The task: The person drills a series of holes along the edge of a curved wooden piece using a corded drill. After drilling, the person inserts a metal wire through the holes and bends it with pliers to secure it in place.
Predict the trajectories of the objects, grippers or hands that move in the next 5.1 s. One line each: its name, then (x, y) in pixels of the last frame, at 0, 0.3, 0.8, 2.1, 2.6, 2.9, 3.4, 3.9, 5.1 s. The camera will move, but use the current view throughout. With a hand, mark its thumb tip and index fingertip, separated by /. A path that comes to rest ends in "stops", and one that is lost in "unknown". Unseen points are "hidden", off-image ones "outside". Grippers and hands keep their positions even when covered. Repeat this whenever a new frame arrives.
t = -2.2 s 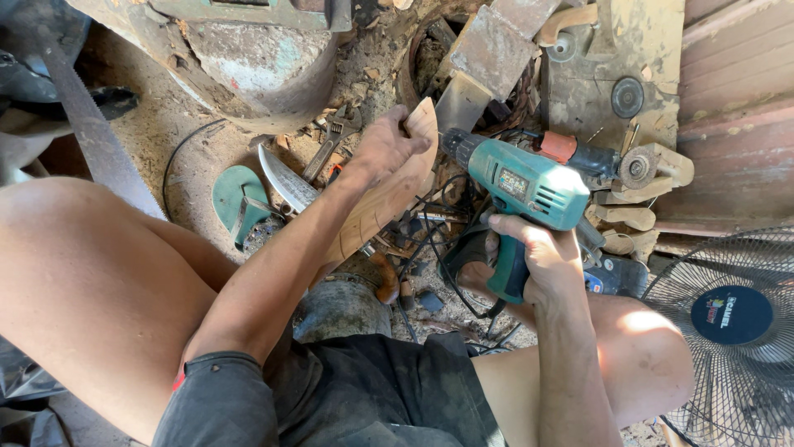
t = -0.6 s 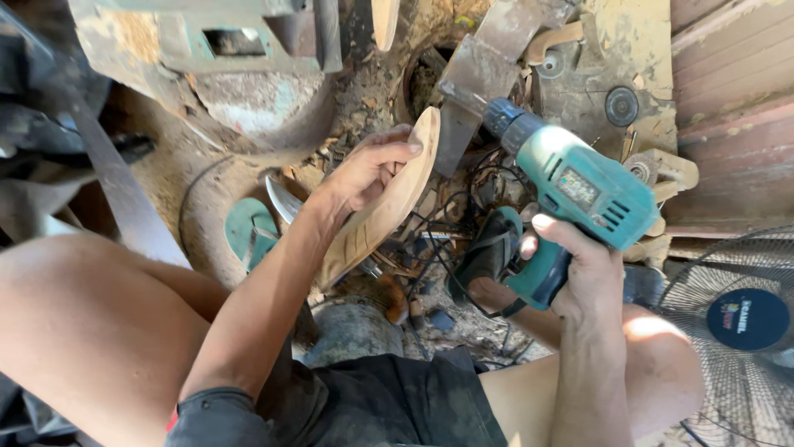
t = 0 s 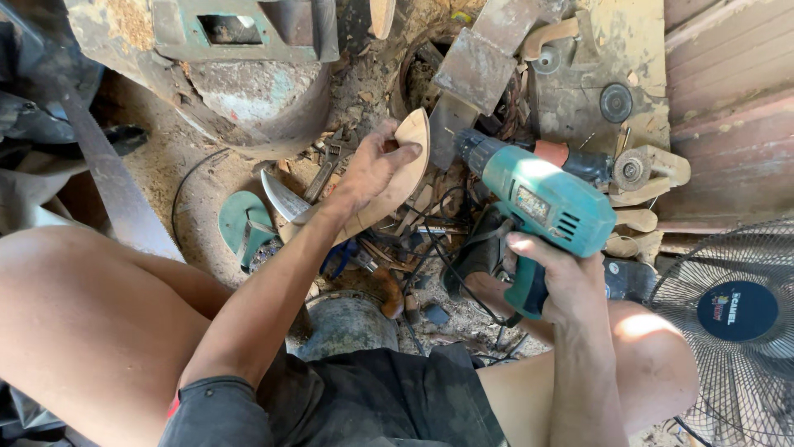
teal corded drill: (540, 202) (527, 185) (500, 187) (482, 181) (493, 177) (575, 165) (530, 198) (481, 185) (476, 185)
curved wooden piece: (387, 196) (388, 181) (384, 177) (347, 196) (391, 161) (407, 153) (408, 178) (347, 180) (346, 179)
left hand: (418, 149)/(412, 129) (411, 131)/(403, 112) (411, 118)/(402, 111) (411, 129)/(398, 118) (411, 100)/(406, 91) (419, 95)/(432, 80) (437, 121)/(424, 108) (422, 117)/(408, 107) (418, 123)/(405, 107)
right hand: (514, 240)/(521, 212) (505, 223)/(515, 196) (479, 223)/(488, 207) (465, 213)/(473, 203) (474, 208)/(487, 188) (533, 197)/(547, 172) (508, 231)/(519, 211) (466, 214)/(474, 211) (460, 210)/(472, 201)

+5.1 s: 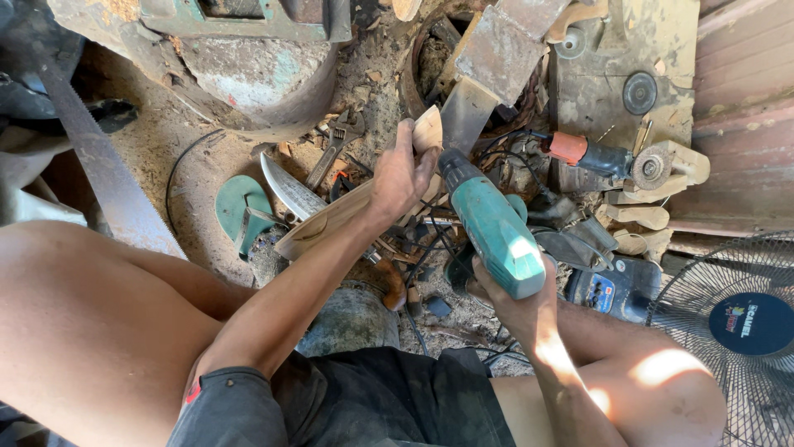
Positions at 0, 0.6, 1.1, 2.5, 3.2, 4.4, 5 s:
teal corded drill: (494, 232) (496, 236) (494, 234) (495, 223) (525, 247) (520, 241) (517, 248)
left hand: (429, 150)/(415, 130) (430, 154)/(415, 134) (429, 157)/(415, 136) (426, 161)/(420, 135) (432, 164)/(425, 139) (433, 169)/(432, 142) (437, 170)/(432, 147)
right hand: (475, 261)/(487, 248) (477, 268)/(489, 254) (475, 265)/(487, 249) (476, 257)/(485, 250) (498, 285)/(505, 263) (496, 276)/(502, 254) (493, 281)/(499, 261)

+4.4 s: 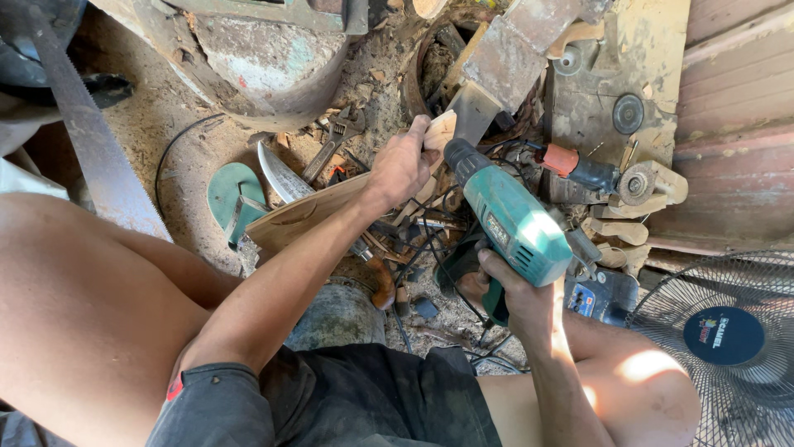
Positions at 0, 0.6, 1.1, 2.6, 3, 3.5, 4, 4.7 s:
teal corded drill: (509, 221) (505, 227) (508, 228) (504, 224) (501, 221) (497, 212) stops
right hand: (483, 254)/(491, 234) (481, 258)/(487, 240) (483, 262)/(489, 240) (479, 254)/(487, 247) (477, 250)/(484, 238) (473, 244)/(483, 230) (470, 237)/(479, 228) (474, 244)/(481, 234)

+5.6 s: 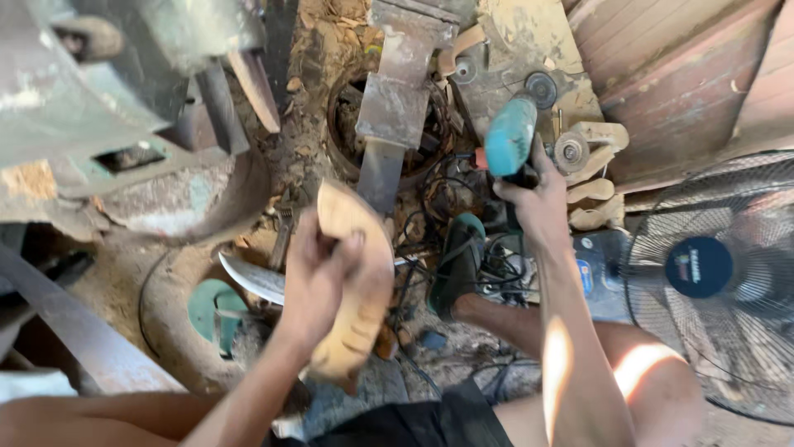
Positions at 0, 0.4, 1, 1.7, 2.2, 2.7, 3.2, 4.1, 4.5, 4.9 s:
teal corded drill: (511, 139) (486, 115) (477, 129) (464, 135) (444, 144) stops
curved wooden piece: (362, 283) (360, 193) (321, 228) (239, 310) outside outside outside outside outside outside
metal wire: (404, 262) (404, 262) (404, 262) hidden hidden hidden hidden hidden hidden (145, 174)
left hand: (355, 244)/(347, 226) (360, 165)/(352, 151) (316, 203)/(312, 185) (238, 290)/(240, 255) outside outside outside unknown
right hand: (496, 188)/(525, 137) (467, 121)/(494, 71) (467, 131)/(474, 101) (428, 197)/(426, 178) outside (260, 351)/(276, 327) (194, 249)/(214, 237) outside outside outside

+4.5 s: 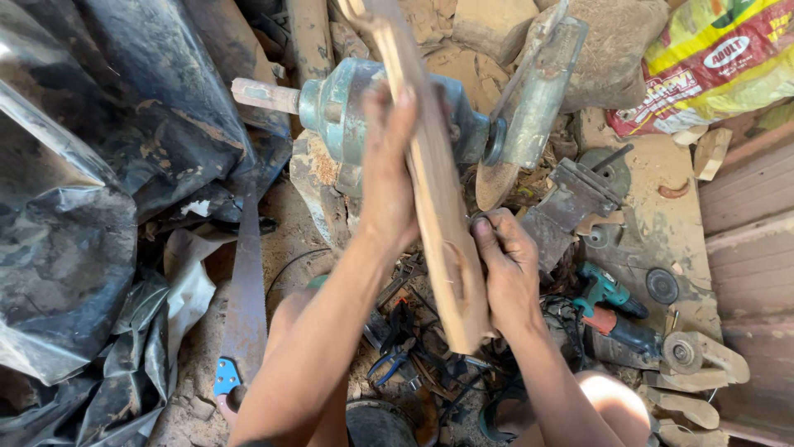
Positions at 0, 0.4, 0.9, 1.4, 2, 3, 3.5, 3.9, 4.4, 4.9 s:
curved wooden piece: (431, 174) (388, 129) (404, 145) (403, 155) (428, 162) (411, 114) (441, 124) (443, 129) (491, 72) (563, 29)
metal wire: hidden (411, 205) (379, 278) (378, 285) (373, 306) (383, 269) (387, 285) (376, 295) (404, 255) (453, 239)
left hand: (411, 97)/(417, 95) (367, 122)/(402, 102) (380, 119)/(413, 101) (387, 126)/(400, 99) (421, 149)/(425, 120) (421, 178)/(403, 115) (434, 202)/(426, 127) (433, 211)/(421, 140) (467, 171)/(462, 82) (530, 153)/(525, 49)
right hand: (481, 219)/(468, 229) (441, 216)/(440, 211) (417, 287)/(418, 275) (412, 295)/(417, 287) (407, 315)/(411, 307) (429, 284)/(426, 279) (432, 296)/(425, 299) (422, 314)/(421, 301) (439, 281)/(434, 269) (472, 265)/(472, 256)

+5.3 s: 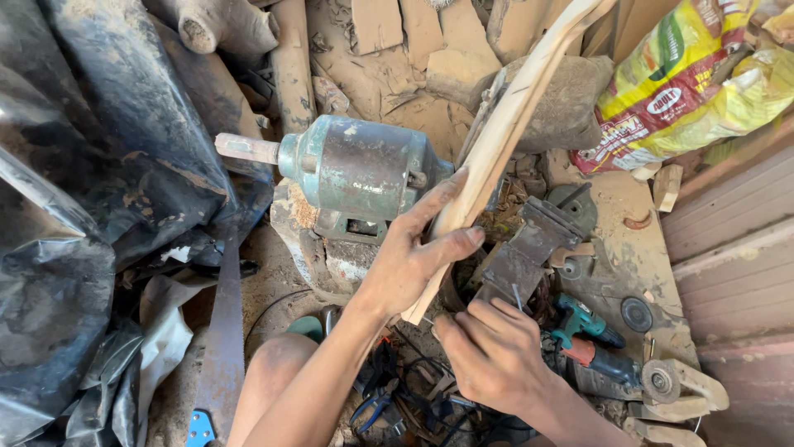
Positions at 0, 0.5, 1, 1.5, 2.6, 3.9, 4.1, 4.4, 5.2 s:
curved wooden piece: (500, 143) (470, 159) (463, 163) (447, 167) (365, 262) (318, 82) (311, 81) (293, 109) (322, 131)
metal wire: (431, 322) (414, 322) (423, 323) (419, 322) (413, 314) (403, 179) (388, 195) (373, 242) (420, 243)
blue-handled pliers: (372, 406) (372, 406) (372, 406) (372, 406) (372, 406) hidden hidden (363, 396) (429, 316)
left hand: (478, 239)/(467, 172) (452, 244)/(442, 179) (457, 237)/(438, 172) (444, 233)/(426, 171) (374, 243)/(369, 239) (357, 132)/(325, 113) (344, 138)/(321, 104) (320, 167)/(301, 121) (334, 163)/(315, 113)
right hand: (451, 335)/(451, 324) (425, 332)/(427, 323) (432, 324)/(422, 333) (429, 324)/(419, 330) (424, 395)/(418, 387) (339, 380)/(346, 384) (344, 376)/(351, 377) (341, 390)/(349, 383) (429, 332)/(412, 354)

